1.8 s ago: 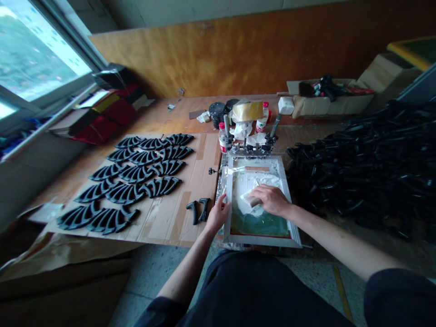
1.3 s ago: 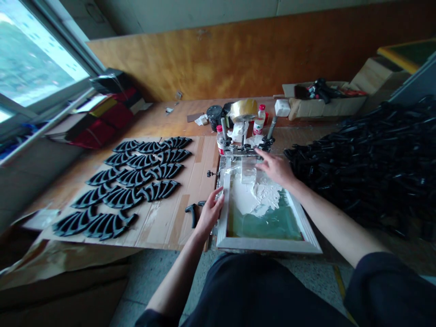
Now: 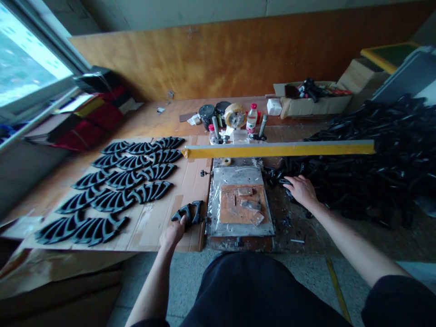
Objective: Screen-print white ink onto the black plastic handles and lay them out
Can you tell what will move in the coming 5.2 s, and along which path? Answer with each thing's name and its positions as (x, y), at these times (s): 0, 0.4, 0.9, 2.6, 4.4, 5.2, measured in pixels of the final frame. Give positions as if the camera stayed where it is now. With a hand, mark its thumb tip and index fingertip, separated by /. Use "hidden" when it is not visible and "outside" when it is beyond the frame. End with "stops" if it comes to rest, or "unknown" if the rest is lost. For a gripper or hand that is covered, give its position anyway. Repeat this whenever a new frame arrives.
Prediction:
aluminium screen-printing frame: (269, 151) (277, 148) (257, 198) (281, 149) (258, 196) (253, 200)
small ink squeegee: (239, 169) (239, 169) (239, 169) (239, 169) (239, 169) (240, 201)
black plastic handle: (287, 183) (239, 200) hidden (171, 226) stops
left hand: (187, 218)/(184, 227) (193, 160)/(208, 162) (215, 202)/(218, 197) (194, 161)/(214, 158) (211, 194)/(218, 192) (221, 206)/(219, 199)
right hand: (284, 186)/(283, 182) (233, 209)/(233, 195) (280, 172)/(278, 171) (263, 177)/(266, 181) (280, 170)/(273, 168) (250, 202)/(242, 202)

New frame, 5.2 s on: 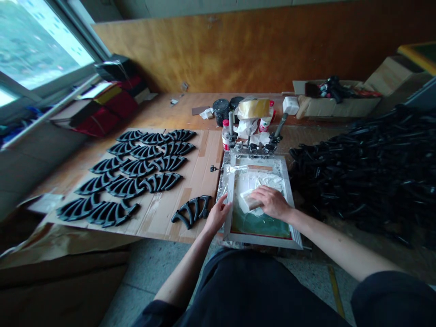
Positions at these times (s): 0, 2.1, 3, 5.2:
aluminium screen-printing frame: (261, 200) (297, 147) (297, 147) (264, 197)
small ink squeegee: (253, 202) hidden (258, 169) (258, 169)
black plastic handle: (206, 205) (206, 205) (197, 204) (163, 205)
black plastic handle: (198, 207) (198, 207) (181, 208) (157, 205)
black plastic handle: (190, 211) (190, 211) (177, 210) (149, 207)
black plastic handle: (182, 217) (182, 217) (172, 214) (142, 207)
black plastic handle: hidden hidden (164, 222) (134, 209)

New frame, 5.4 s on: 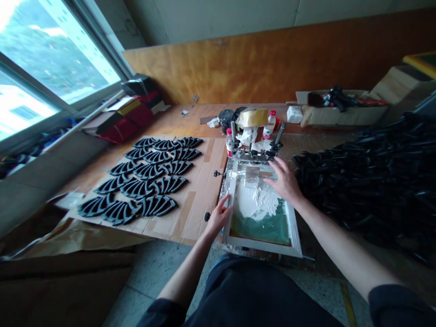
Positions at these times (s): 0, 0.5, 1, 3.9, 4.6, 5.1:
aluminium screen-printing frame: (261, 207) (262, 207) (262, 208) (274, 199) (262, 206) (262, 206)
small ink squeegee: (252, 175) (255, 214) (251, 181) (252, 163) (249, 207) (248, 198)
left hand: (232, 206)/(228, 196) (231, 206)/(229, 200) (230, 205)/(228, 196) (221, 182)/(229, 186) (232, 204)/(229, 197) (232, 203)/(229, 196)
right hand: (270, 178)/(271, 165) (261, 212)/(255, 214) (253, 189)/(248, 178) (298, 179)/(293, 177) (259, 208)/(252, 211) (254, 204)/(247, 201)

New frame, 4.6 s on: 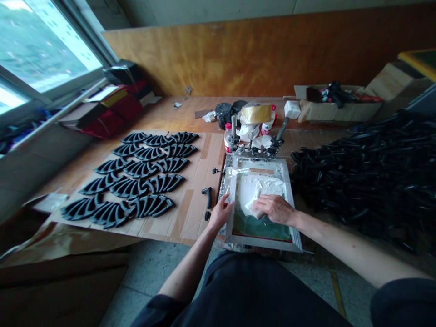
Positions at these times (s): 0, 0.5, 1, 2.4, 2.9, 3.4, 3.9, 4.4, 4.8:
aluminium screen-printing frame: (262, 203) (264, 203) (298, 172) (314, 158) (267, 203) (263, 202) (265, 203) (295, 172) (308, 158)
small ink squeegee: (257, 209) (259, 201) (263, 144) (263, 144) (263, 144) (261, 212) (260, 205) (261, 143) (261, 143)
left hand: (234, 203)/(230, 195) (234, 202)/(230, 194) (222, 160)/(231, 159) (220, 152)/(230, 164) (233, 201)/(230, 191) (233, 201)/(231, 194) (233, 201)/(230, 194) (222, 160)/(231, 158) (250, 204)/(258, 212)
right hand: (262, 207)/(255, 210) (257, 203)/(250, 199) unknown

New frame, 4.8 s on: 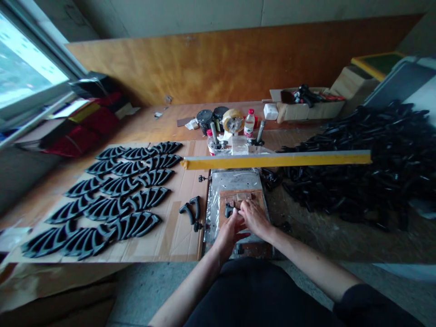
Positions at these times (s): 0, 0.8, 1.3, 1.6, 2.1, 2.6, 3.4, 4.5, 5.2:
aluminium screen-printing frame: (269, 161) (269, 161) (269, 161) (274, 165) (249, 205) (250, 205) (277, 168) (288, 158) (256, 205)
small ink squeegee: (240, 146) (240, 146) (240, 146) (240, 146) (238, 179) (242, 206) (238, 144) stops
black plastic handle: (235, 211) (173, 222) (179, 217) (182, 214) stops
black plastic handle: hidden (298, 185) (240, 204) (243, 203) hidden hidden (245, 204) (178, 218) (177, 221)
left hand: (236, 209)/(245, 216) (180, 225)/(177, 229) (187, 197)/(187, 199) (196, 167)/(213, 168) (220, 208)/(217, 200) (220, 208)/(217, 201) (193, 165)/(209, 165) (184, 215)/(184, 229) (212, 205)/(216, 199)
right hand: (243, 209)/(243, 211) (297, 186)/(291, 189) (242, 205)/(236, 204) (254, 200)/(248, 198) (243, 183)/(242, 174) (249, 208)/(242, 210) (266, 177)/(268, 181) (271, 190)/(274, 181) unknown

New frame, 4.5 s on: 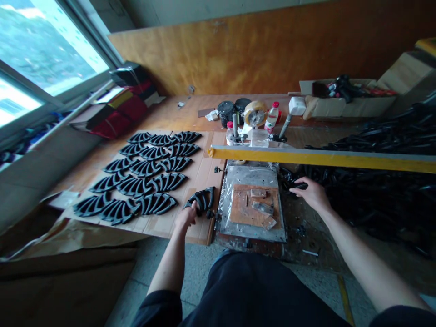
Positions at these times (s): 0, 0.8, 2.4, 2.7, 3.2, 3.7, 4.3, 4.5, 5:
aluminium screen-printing frame: (313, 158) (270, 203) (293, 173) (304, 151) stops
black plastic handle: (211, 196) (211, 196) (211, 196) (211, 196) (205, 195) (207, 189) stops
black plastic handle: (200, 200) (200, 200) (200, 200) (200, 200) (200, 200) (200, 200) (191, 200) stops
black plastic handle: (298, 185) hidden (259, 202) (256, 200) (173, 216) (172, 218) (165, 210) stops
left hand: (198, 202)/(197, 215) (227, 196)/(231, 191) (219, 161)/(230, 161) (237, 183)/(244, 185) (195, 212)/(200, 216) (188, 216)/(192, 225) (185, 210)/(189, 218) (185, 211)/(186, 217) (205, 206)/(198, 200)

